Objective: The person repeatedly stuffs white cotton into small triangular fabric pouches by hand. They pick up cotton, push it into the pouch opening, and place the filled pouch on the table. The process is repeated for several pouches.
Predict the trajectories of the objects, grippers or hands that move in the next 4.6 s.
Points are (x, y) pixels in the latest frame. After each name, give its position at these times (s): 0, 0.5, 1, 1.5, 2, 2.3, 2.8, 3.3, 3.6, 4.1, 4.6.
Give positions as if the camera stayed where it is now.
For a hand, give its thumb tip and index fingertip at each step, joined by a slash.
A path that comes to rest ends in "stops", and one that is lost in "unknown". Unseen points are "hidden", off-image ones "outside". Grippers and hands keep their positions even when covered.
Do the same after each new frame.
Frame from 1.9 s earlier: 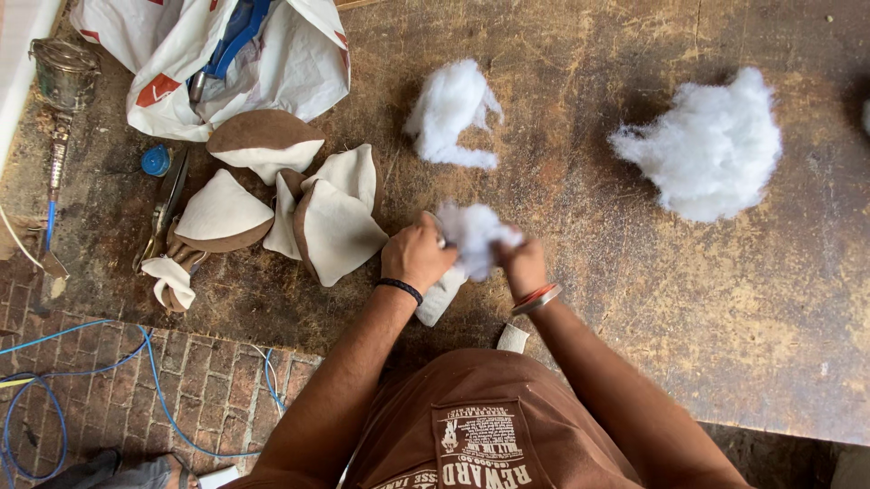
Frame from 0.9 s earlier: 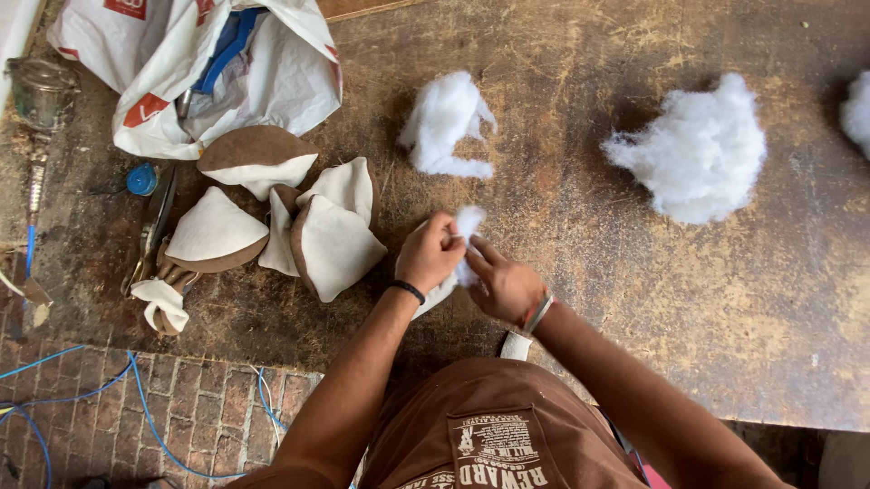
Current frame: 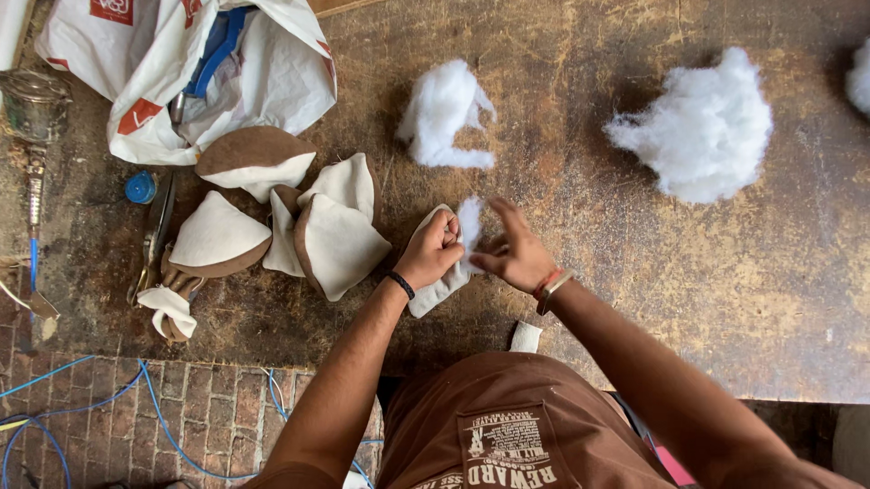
cream and brown fabric pouch: (438, 278) (431, 274) (441, 236) (452, 239) (447, 233) (450, 222) (453, 241) (472, 250) (481, 270) (481, 270) (457, 240)
large white cotton clump: (699, 129) (699, 129) (699, 129) (699, 129) (699, 129) (699, 129) (699, 129) (699, 129) (680, 128) (539, 130) (516, 128)
white cotton tuft: (470, 225) (454, 217) (462, 228) hidden hidden hidden hidden hidden hidden hidden hidden
white cotton tuft: hidden hidden hidden hidden hidden hidden hidden hidden hidden (587, 246) (569, 284)
left hand: (458, 247)/(452, 234) (451, 235)/(442, 222) (437, 223)/(434, 215) (451, 226)/(441, 200) (450, 228)/(426, 196) (451, 229)/(435, 199) (468, 264)/(447, 207) (474, 246)/(456, 205) (518, 235)/(515, 194) (539, 182)/(549, 148) (503, 257)/(479, 247)
right hand: (475, 262)/(483, 219) (452, 283)/(464, 265) (469, 266)/(463, 248) (453, 295)/(468, 269) (461, 290)/(458, 253) (457, 221)/(438, 247) (471, 226)/(444, 261) (532, 242)/(541, 221) (669, 178)/(681, 152) (623, 265)/(604, 248) (569, 288)/(560, 285)

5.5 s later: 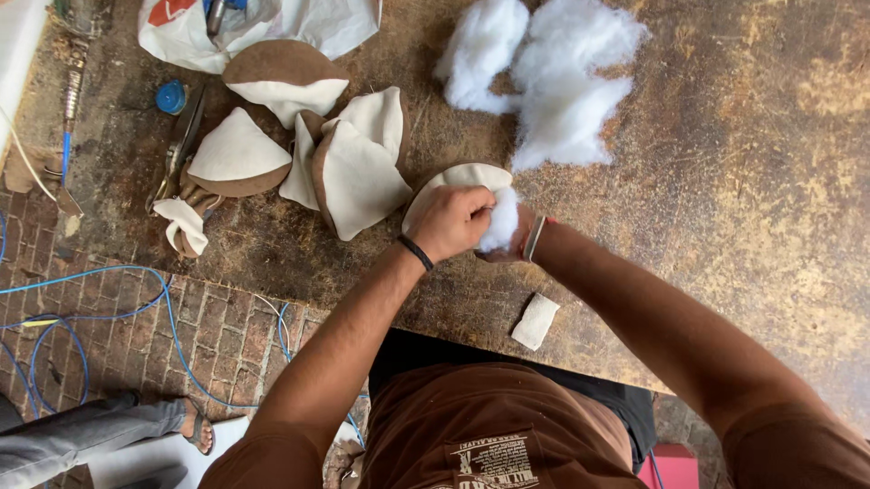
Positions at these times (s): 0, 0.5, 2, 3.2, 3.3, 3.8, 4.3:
cream and brown fabric pouch: (459, 193) (444, 233) (541, 206) (496, 223) (496, 233) (483, 234) (477, 210)
white cotton tuft: (500, 221) (477, 233) hidden hidden hidden hidden hidden
left hand: (479, 211)/(484, 208) (457, 238)/(454, 229) (522, 264)/(510, 250) (509, 213)/(505, 175) (510, 216)/(506, 180) (516, 225)/(504, 192) (500, 211)/(477, 165)
right hand: (467, 237)/(462, 223) (488, 275)/(499, 232) (532, 262)/(524, 255) (509, 259)/(505, 256) (490, 261)/(499, 275) (463, 301)/(465, 272) (478, 247)/(475, 249)

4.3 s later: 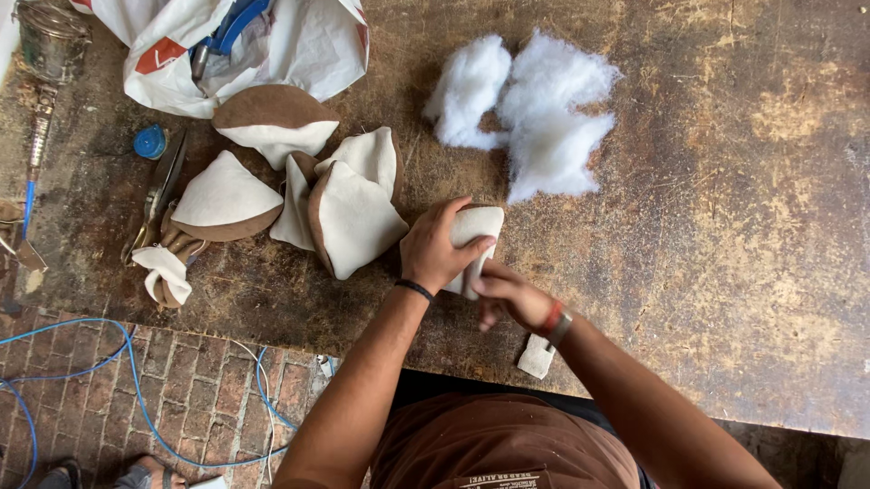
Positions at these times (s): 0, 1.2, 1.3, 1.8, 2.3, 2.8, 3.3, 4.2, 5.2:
cream and brown fabric pouch: (473, 242) (474, 251) (474, 251) (463, 238) (458, 227) (463, 239) (462, 240) (433, 233) (448, 262)
large white cotton clump: (556, 117) (509, 101) (507, 111) stops
white cotton tuft: hidden (639, 261) (647, 256) (501, 228) (547, 233) (527, 242) (519, 213) (475, 232) (480, 256)
left hand: (491, 241)/(465, 198) (493, 141)/(494, 124) (480, 185)/(478, 166) (482, 251)/(463, 194) (490, 254)/(478, 236) (479, 254)/(467, 259) (481, 254)/(471, 253) (472, 244)/(462, 250) (465, 251)/(444, 214)
right hand: (473, 278)/(467, 279) (651, 254)/(663, 235) (672, 252)/(670, 229) (490, 273)/(492, 255) (558, 227)/(572, 199) (542, 267)/(522, 242) (530, 235)/(530, 212) (455, 277)/(459, 268) (468, 290)/(461, 282)

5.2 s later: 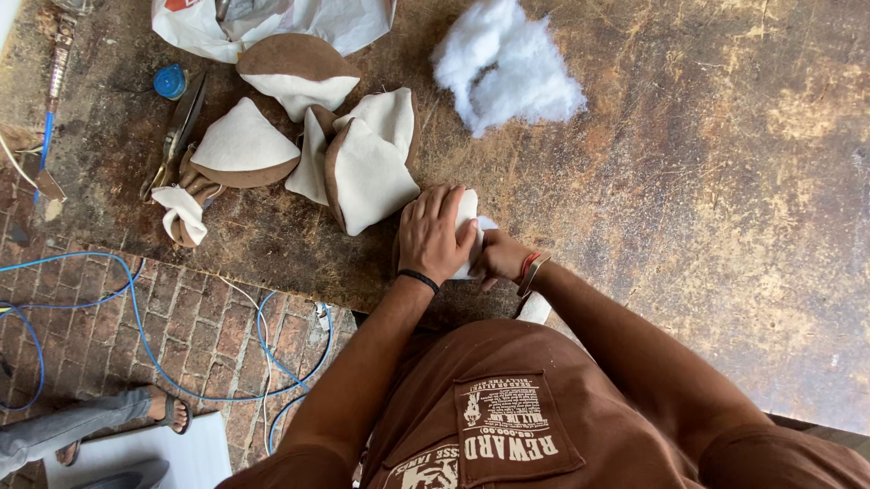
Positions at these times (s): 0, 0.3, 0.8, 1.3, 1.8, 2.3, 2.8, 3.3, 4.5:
cream and brown fabric pouch: (455, 231) (454, 232) (461, 229) (467, 242) (476, 246) (472, 249) (492, 224) (519, 203) (524, 270)
left hand: (472, 222)/(455, 183) (470, 228)/(427, 189) (478, 239)/(440, 189) (481, 261)/(457, 198) (486, 268)/(464, 203) (491, 262)/(465, 201) (479, 262)/(463, 211) (522, 217)/(519, 172) (522, 295)/(525, 242)
right hand: (471, 260)/(464, 252) (507, 239)/(493, 228) (496, 231)/(483, 235) (480, 223)/(465, 253) (506, 225)/(474, 229) (497, 246)/(515, 220) (545, 240)/(541, 201) (545, 257)/(534, 253) (537, 289)/(537, 276)

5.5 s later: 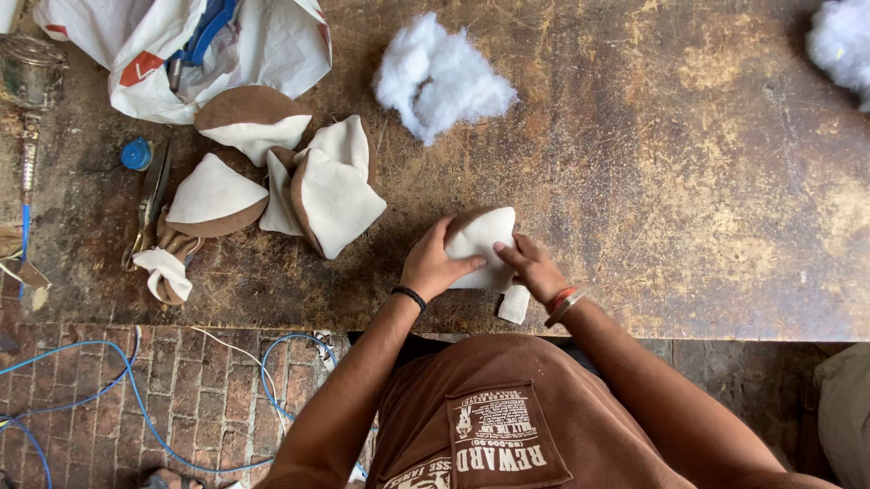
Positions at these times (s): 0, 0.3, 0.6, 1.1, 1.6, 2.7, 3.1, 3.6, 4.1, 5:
cream and brown fabric pouch: (481, 244) (537, 241) (509, 245) (473, 225) (239, 246) (244, 264) stops
cream and brown fabric pouch: (336, 202) (336, 202) (336, 202) (336, 202) (336, 202) (336, 202) (452, 209) (458, 199) (437, 214) (443, 206)
large white cotton clump: (462, 87) (462, 87) (462, 87) (462, 87) (462, 87) (462, 87) (462, 87) (462, 87) (462, 87) (581, 204)
left hand: (484, 263)/(454, 212) (534, 296)/(499, 207) (522, 271)/(486, 196) (496, 245)/(447, 189) (291, 254)/(209, 235) (388, 229)/(385, 205) (433, 244)/(419, 230) (434, 212)/(410, 180) (411, 169)/(399, 141) (474, 208)/(453, 204)
right hand: (497, 246)/(500, 237) (585, 195)/(527, 194) (554, 199)/(499, 185) (516, 185)/(482, 187) (448, 221)/(437, 224) (493, 216)/(485, 201) (474, 243)/(464, 219) (465, 198)/(464, 195) (472, 153)/(477, 141) (596, 217)/(590, 193)

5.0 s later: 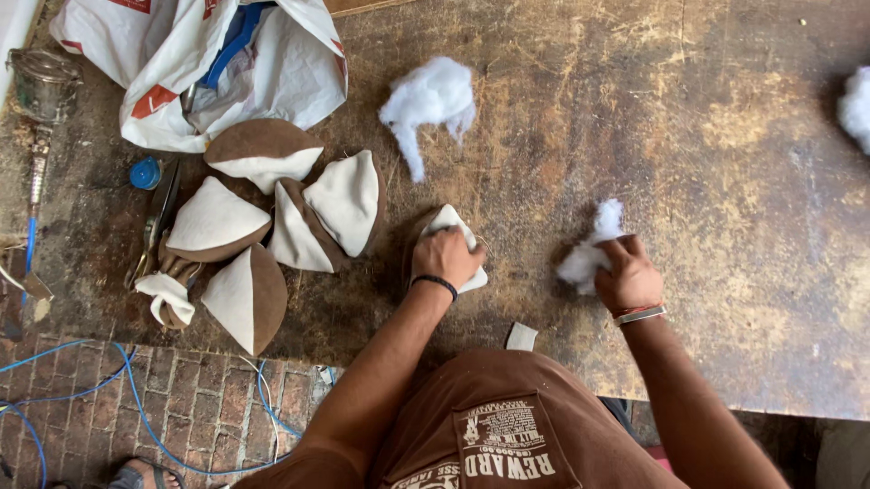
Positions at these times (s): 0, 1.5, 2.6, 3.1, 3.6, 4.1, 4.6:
cream and brown fabric pouch: (451, 246) (453, 281) (458, 276) (458, 271) (448, 273) (435, 264) (444, 268)
large white cotton clump: (593, 250) (499, 288) (467, 263) (482, 268) (471, 298) hidden hidden
left hand: (483, 247)/(462, 240) (485, 285)/(490, 272) (461, 267)/(451, 251) (471, 279)/(464, 266) (470, 275)/(461, 263) (450, 269)/(441, 268) (469, 274)/(460, 273)
right hand: (607, 265)/(603, 240) (513, 317)/(512, 278) (478, 277)/(480, 255) (471, 307)/(471, 293) (481, 316)/(474, 294) (478, 285)/(472, 281) (417, 125)/(408, 97)

